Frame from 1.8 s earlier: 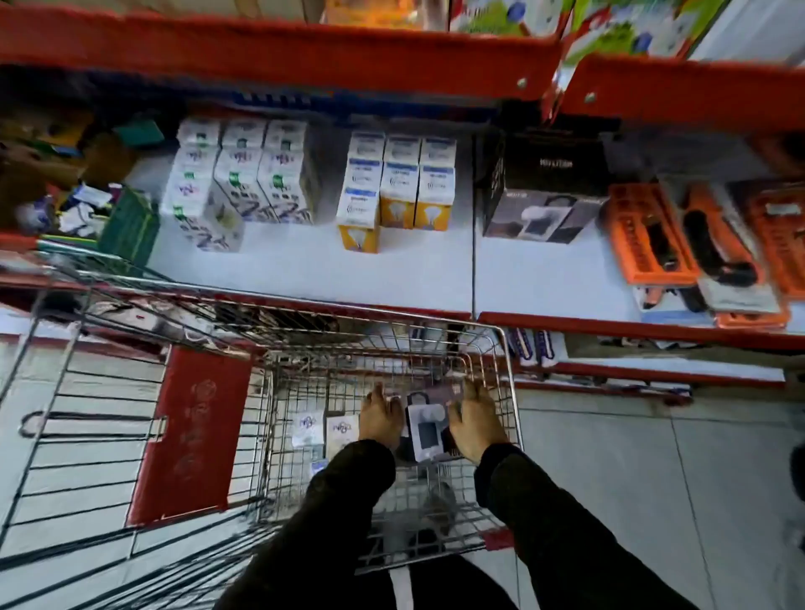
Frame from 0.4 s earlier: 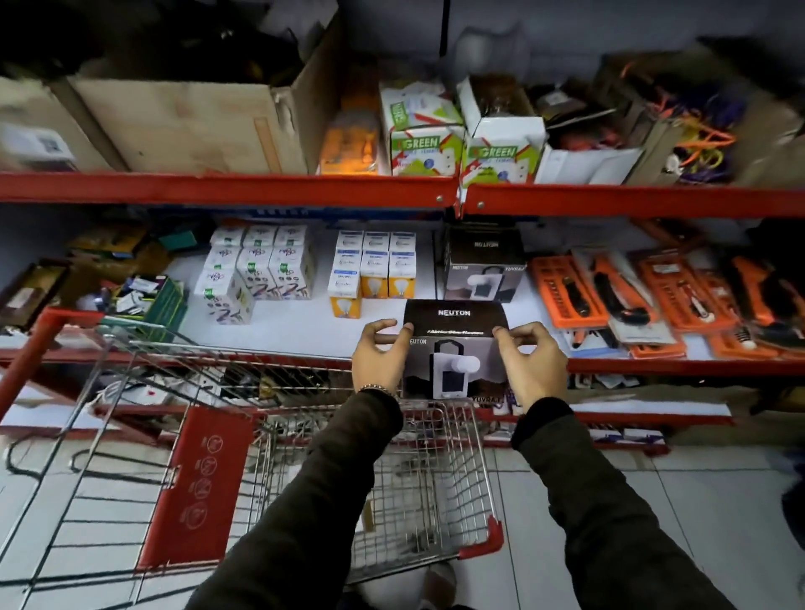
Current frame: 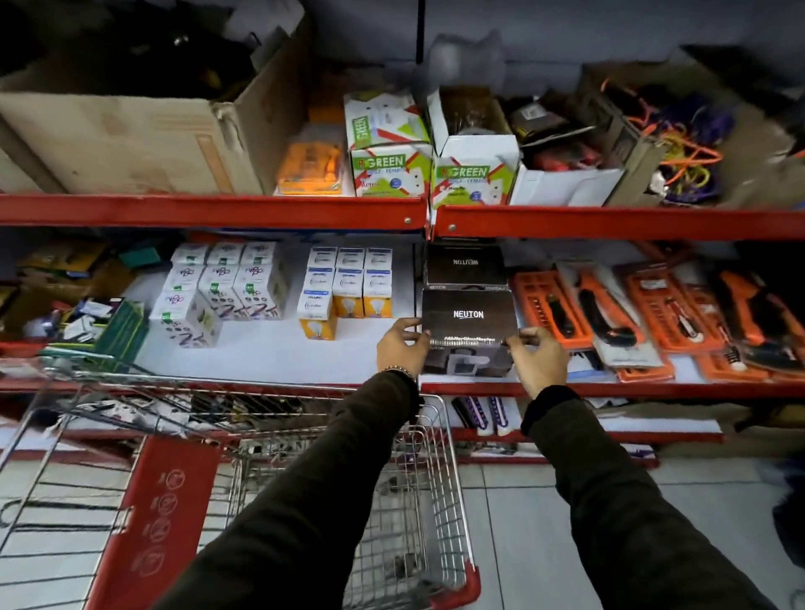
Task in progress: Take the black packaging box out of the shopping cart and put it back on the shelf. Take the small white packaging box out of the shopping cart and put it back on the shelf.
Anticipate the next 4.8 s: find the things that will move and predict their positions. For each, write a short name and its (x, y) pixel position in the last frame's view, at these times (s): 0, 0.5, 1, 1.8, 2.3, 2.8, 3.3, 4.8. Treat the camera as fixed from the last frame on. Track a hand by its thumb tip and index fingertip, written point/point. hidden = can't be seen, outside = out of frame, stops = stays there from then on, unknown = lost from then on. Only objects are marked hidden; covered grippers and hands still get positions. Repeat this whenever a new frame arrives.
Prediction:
small white box with green label: hidden hidden hidden (280, 512) (282, 510) (242, 481) (205, 418) (213, 319)
small white box with green label: hidden hidden hidden (304, 512) (304, 509) (286, 477) (252, 414) (248, 317)
left hand: (426, 332)/(421, 324) (432, 336)/(421, 327) (348, 396)/(353, 375) (266, 532)/(278, 484) (264, 523)/(276, 486) (225, 505)/(230, 457) (187, 437)/(196, 387) (190, 329)/(205, 295)
right hand: (511, 337)/(515, 337) (512, 340)/(526, 322) (396, 390)/(399, 370) (298, 529)/(302, 493) (304, 527)/(303, 488) (268, 513)/(276, 454) (217, 451)/(235, 388) (237, 331)/(238, 306)

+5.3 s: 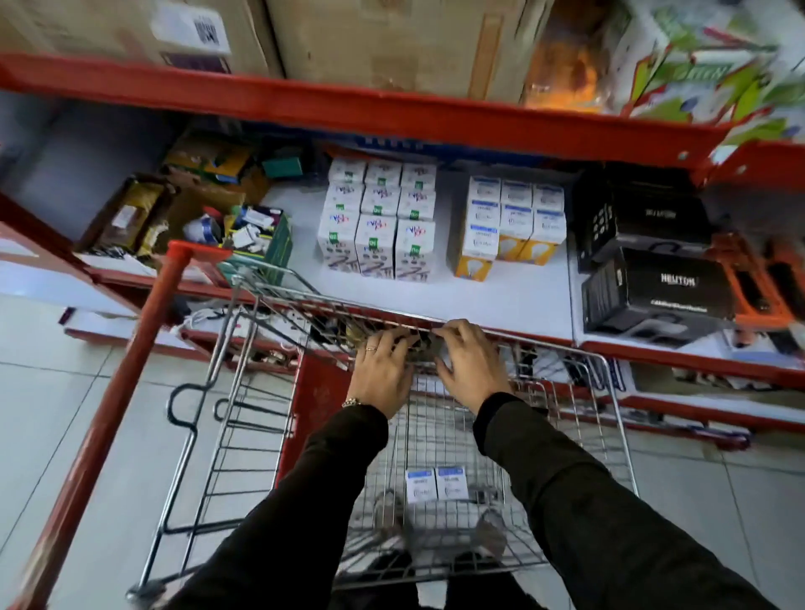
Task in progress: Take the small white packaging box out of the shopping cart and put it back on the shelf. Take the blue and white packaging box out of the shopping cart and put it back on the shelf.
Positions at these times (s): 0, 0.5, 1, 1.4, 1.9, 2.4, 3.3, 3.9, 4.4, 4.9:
blue and white bulb box: (420, 484) (424, 484) (428, 477) (450, 438) (503, 360) (537, 273) (518, 266) (512, 254) stops
blue and white bulb box: (452, 482) (449, 482) (451, 476) (484, 436) (549, 361) (563, 282) (548, 274) (544, 259) stops
left hand: (409, 368)/(410, 341) (424, 495)/(423, 446) (423, 495)/(421, 457) (448, 458)/(448, 412) (504, 378)/(501, 332) (518, 277)/(536, 249) (525, 262)/(516, 295) (518, 245)/(510, 269) (496, 256)/(491, 285) (382, 238)/(380, 273)
right hand: (440, 361)/(438, 333) (453, 488)/(447, 446) (460, 493)/(452, 458) (492, 464)/(488, 418) (553, 388)/(555, 340) (557, 300)/(573, 258) (567, 271)/(549, 286) (553, 260)/(548, 270) (548, 267)/(546, 283) (453, 250)/(451, 256)

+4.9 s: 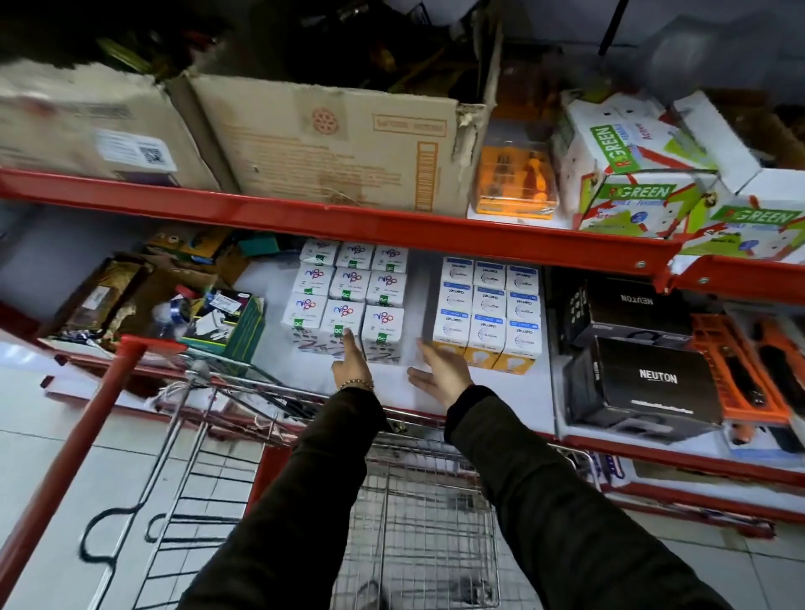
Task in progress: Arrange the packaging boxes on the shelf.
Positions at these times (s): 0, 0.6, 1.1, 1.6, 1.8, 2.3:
black Neuton box: (645, 387) (645, 387) (645, 387) (645, 387) (636, 385) (632, 372)
left hand: (346, 327)/(348, 357) (344, 317)/(344, 336) (376, 348)/(380, 363) (547, 396)/(539, 393) (607, 397)/(584, 386) (617, 384)/(591, 368)
right hand: (417, 342)/(418, 345) (384, 327)/(384, 340) (441, 353)/(441, 356) (643, 446)/(623, 443) (711, 425)/(705, 429) (694, 401)/(695, 397)

